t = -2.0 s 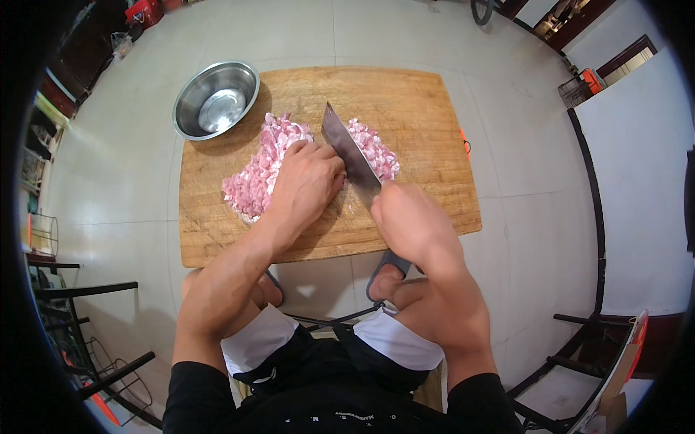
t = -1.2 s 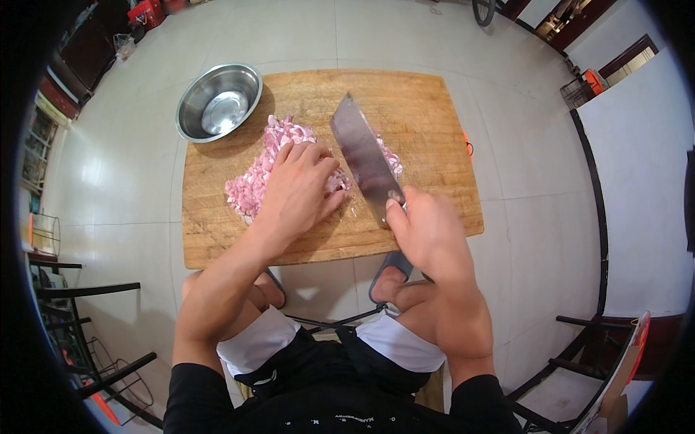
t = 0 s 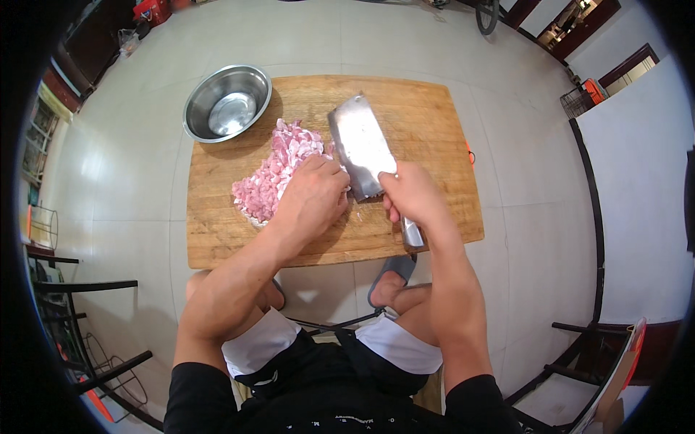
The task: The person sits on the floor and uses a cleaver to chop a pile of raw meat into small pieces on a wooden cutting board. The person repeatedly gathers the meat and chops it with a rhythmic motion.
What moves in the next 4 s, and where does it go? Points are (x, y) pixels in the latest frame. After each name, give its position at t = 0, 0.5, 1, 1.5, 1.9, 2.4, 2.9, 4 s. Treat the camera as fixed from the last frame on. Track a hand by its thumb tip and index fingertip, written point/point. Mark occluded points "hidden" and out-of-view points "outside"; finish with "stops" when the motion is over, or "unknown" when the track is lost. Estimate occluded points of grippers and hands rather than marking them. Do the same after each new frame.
steel cleaver: (366, 150) (382, 155) (368, 177) (349, 161) (374, 149) (363, 176) (350, 161) (364, 178)
left hand: (339, 196)/(340, 190) (343, 174)/(334, 160) (344, 191)/(342, 180) (342, 196)/(343, 189) (345, 195)/(344, 177) (339, 196)/(337, 183) (340, 193)/(339, 190) (336, 197)/(336, 185)
right hand: (383, 178)/(384, 194) (404, 190)/(410, 204) (395, 220)/(406, 230) (373, 209)/(383, 217) (390, 175)/(388, 186) (391, 216)/(398, 227) (370, 213)/(377, 215) (391, 217)/(399, 225)

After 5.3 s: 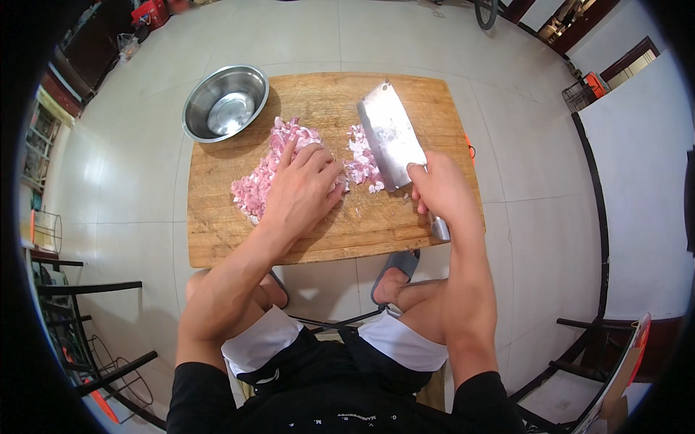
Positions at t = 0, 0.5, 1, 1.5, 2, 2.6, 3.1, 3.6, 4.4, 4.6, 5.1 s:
steel cleaver: (393, 141) (356, 180) (343, 142) (385, 157) (374, 166) (380, 165) (367, 179) (347, 139) (365, 175) (359, 165) (392, 148)
left hand: (339, 186)/(336, 174) (335, 196)/(334, 184) (337, 198)/(335, 194) (341, 196)/(338, 180) (342, 167)/(338, 157) (341, 165)/(338, 157) (337, 168)/(334, 164) (342, 180)/(341, 175) (320, 147)/(317, 130) (318, 148)/(315, 134) (321, 145)/(315, 136)
right hand: (412, 169)/(413, 182) (384, 224)/(392, 230) (360, 182)/(370, 193) (406, 180)/(405, 194) (396, 203)/(407, 214) (403, 203)/(411, 216) (392, 223)/(402, 234) (369, 177)/(380, 188) (390, 203)/(396, 212) (383, 193)/(392, 203) (413, 173)/(412, 187)

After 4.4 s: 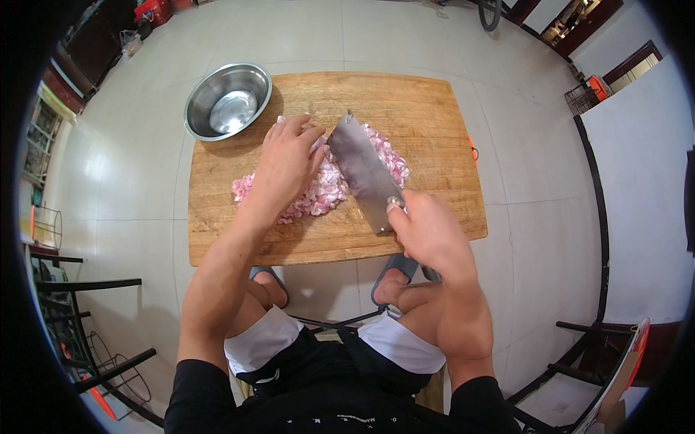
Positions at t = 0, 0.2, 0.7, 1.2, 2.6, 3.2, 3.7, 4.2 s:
steel cleaver: (367, 176) (361, 165) (395, 148) (388, 162) (381, 169) (361, 178) (345, 153) (394, 147)
left hand: (322, 147)/(320, 130) (321, 148)/(317, 134) (323, 145)/(317, 136) (341, 169)/(336, 166) (337, 174)/(335, 159) (336, 177)/(331, 173) (334, 184)/(333, 179) (343, 155)/(340, 152)
right hand: (392, 204)/(398, 214) (385, 194)/(394, 204) (416, 175)/(415, 188) (413, 195)/(422, 207) (402, 208)/(403, 213) (383, 224)/(394, 230) (362, 200)/(373, 203) (404, 182)/(406, 196)

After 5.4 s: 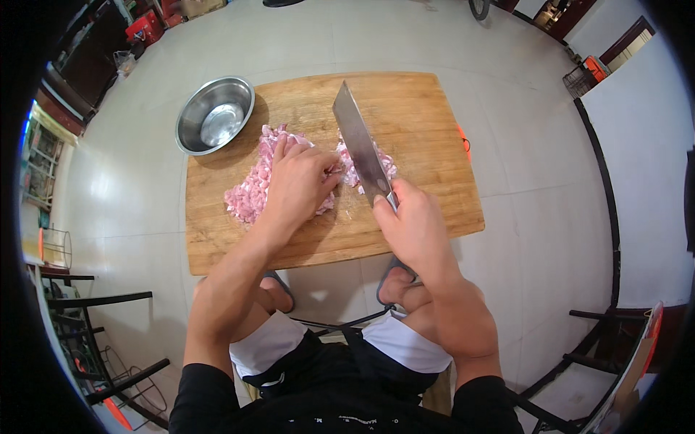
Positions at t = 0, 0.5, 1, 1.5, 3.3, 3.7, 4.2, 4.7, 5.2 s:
steel cleaver: (364, 149) (351, 175) (350, 176) (345, 149) (384, 157) (377, 166) (382, 167) (375, 165) (373, 174)
pile of raw pink meat: (279, 178) (278, 177) (277, 179) (279, 179) (286, 182) (289, 187) stops
left hand: (334, 175)/(331, 168) (327, 172)/(326, 168) (326, 175)/(326, 173) (331, 185)/(330, 182) (305, 142)/(278, 120) (318, 165)/(323, 143) (335, 201)/(347, 180) (342, 183)/(345, 165) (340, 180)/(343, 176)
right hand: (378, 198)/(388, 201) (376, 217)/(388, 220) (376, 223)/(387, 228) (367, 179)/(373, 189) (413, 187)/(418, 201) (409, 203)/(417, 218) (410, 204)/(420, 212) (403, 210)/(417, 217) (404, 214)/(417, 220)

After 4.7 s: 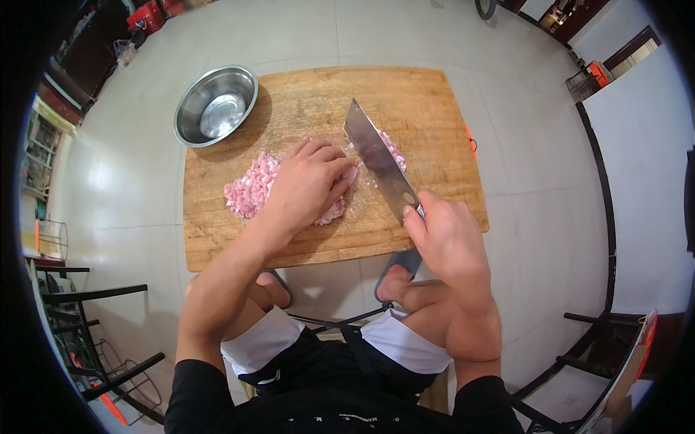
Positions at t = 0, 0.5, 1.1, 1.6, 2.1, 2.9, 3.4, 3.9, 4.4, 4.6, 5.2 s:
steel cleaver: (382, 163) (380, 172) (353, 146) (380, 136) (373, 178) (375, 123) (363, 167) (355, 154) (391, 130) (386, 132) (360, 172)
left hand: (346, 180)/(350, 162) (345, 176)/(348, 173) (349, 182)/(348, 176) (349, 179)/(346, 173) (347, 180)/(344, 176) stops
right hand: (409, 210)/(423, 217) (410, 214)/(423, 221) (380, 192)/(393, 197) (398, 171)/(403, 182) (401, 222)/(414, 229) (387, 163)/(383, 165) (389, 217)/(401, 219) (374, 206)/(386, 209) (374, 185)/(377, 194) (391, 195)/(398, 206) (386, 228)/(398, 237)

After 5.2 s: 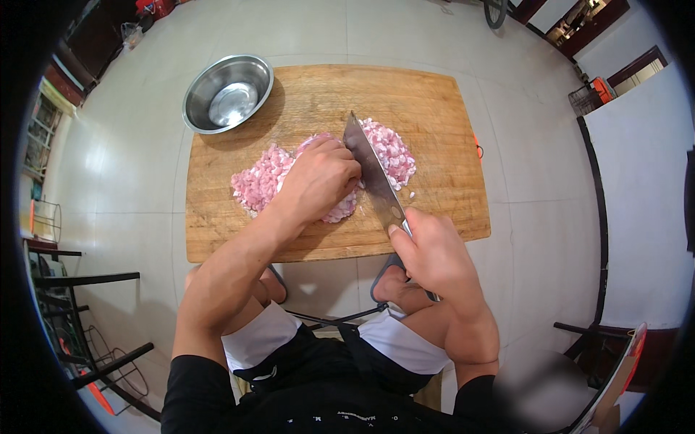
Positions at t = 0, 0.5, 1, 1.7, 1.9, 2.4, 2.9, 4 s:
steel cleaver: (372, 170) (358, 128) (390, 127) (369, 154) (361, 134) (361, 139) (363, 135) (368, 158)
left hand: (351, 184)/(352, 177) (351, 184)/(352, 178) (352, 176)/(353, 164) (353, 181)/(352, 176) (351, 182)/(351, 176) (347, 165)/(345, 157) (350, 170)/(348, 164) (342, 164)/(337, 150)
right hand: (395, 228)/(406, 237) (371, 172)/(379, 179) (400, 174)/(406, 190) (383, 206)/(393, 213) (376, 180)/(386, 191) (374, 188)/(381, 198) (374, 181)/(382, 192) (390, 210)/(400, 213)

